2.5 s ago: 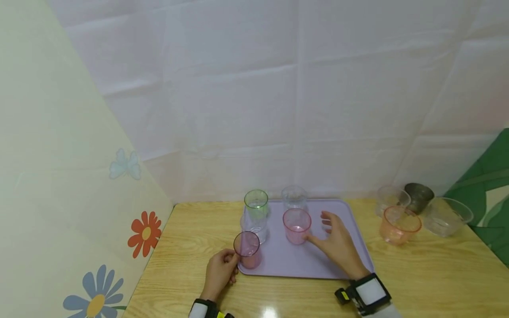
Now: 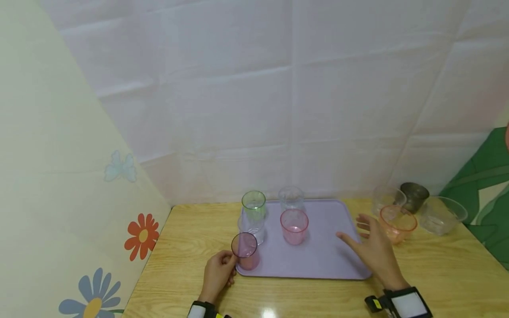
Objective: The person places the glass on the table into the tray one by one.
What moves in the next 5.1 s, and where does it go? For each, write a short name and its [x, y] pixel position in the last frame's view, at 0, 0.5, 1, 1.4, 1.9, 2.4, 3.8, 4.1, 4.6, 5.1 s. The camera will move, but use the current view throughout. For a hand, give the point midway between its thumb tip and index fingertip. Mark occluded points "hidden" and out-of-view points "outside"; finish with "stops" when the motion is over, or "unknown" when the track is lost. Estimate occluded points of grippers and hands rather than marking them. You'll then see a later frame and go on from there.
right hand: [361, 224] [366, 227] [377, 229] [382, 231] [389, 234] [397, 236] [414, 230] [412, 225] [412, 221] [409, 221]

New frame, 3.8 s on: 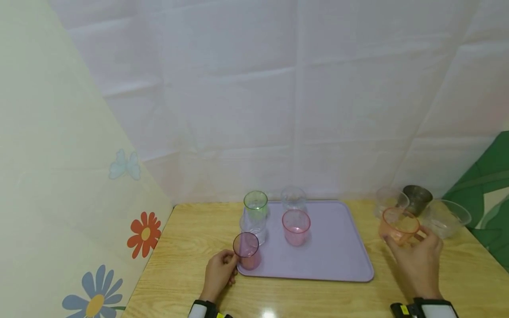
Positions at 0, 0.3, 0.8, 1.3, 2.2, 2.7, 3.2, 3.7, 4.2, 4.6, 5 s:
right hand: [417, 233] [415, 228] [415, 224] [412, 223] [409, 223] [408, 223] [410, 225] [410, 225] [408, 226] [405, 225] [399, 225]

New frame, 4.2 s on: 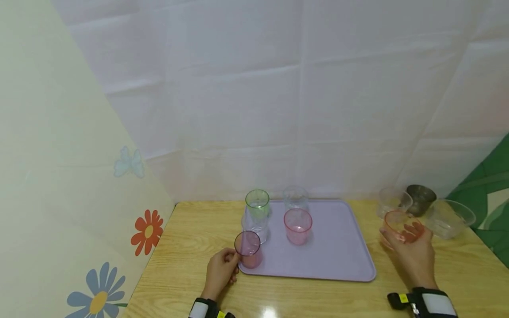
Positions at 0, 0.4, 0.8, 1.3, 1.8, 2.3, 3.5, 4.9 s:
wide pink translucent glass: [402, 230] [398, 229] [394, 228] [386, 228] [380, 228] [374, 229] [358, 232] [338, 236]
right hand: [411, 226] [408, 225] [402, 225] [394, 225] [388, 226] [383, 225] [366, 230] [345, 234]

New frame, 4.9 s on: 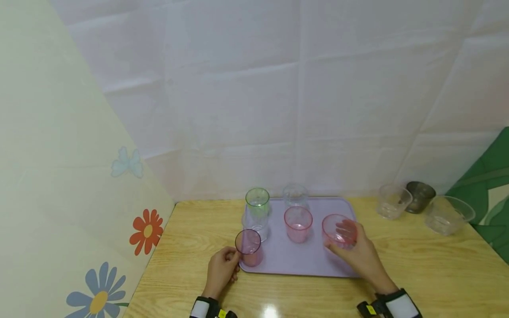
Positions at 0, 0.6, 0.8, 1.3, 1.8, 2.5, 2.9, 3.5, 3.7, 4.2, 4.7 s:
wide pink translucent glass: [339, 234] [331, 237] [328, 239] [322, 243] [316, 246] [309, 250] [307, 252] stops
right hand: [346, 232] [338, 237] [335, 239] [330, 243] [322, 247] [316, 251] [314, 252] [312, 253] [311, 253] [312, 253] [315, 255]

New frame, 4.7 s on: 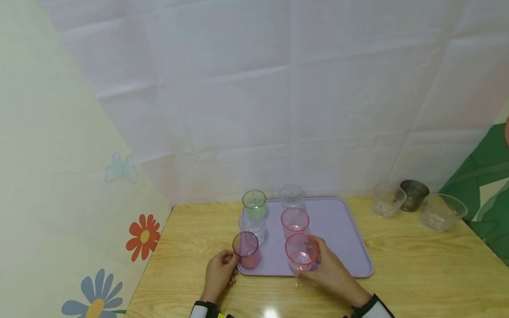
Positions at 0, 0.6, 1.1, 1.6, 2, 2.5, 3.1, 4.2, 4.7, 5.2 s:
right hand: [313, 255] [323, 257] [333, 253] [350, 242] [366, 236] [391, 225] [413, 219] [434, 219] [452, 223] [466, 221]

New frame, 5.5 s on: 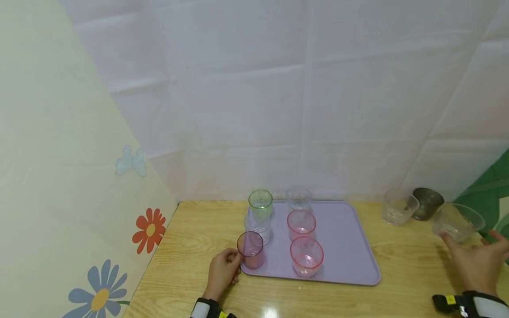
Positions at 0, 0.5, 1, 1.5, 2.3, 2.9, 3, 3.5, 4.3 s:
large clear glass bowl: [458, 223] [458, 223] [458, 224] [458, 224] [455, 227] [456, 229] [456, 229] [455, 231] [448, 233]
right hand: [485, 231] [480, 229] [475, 229] [475, 227] [473, 227] [472, 226] [471, 226] [471, 227] [461, 226]

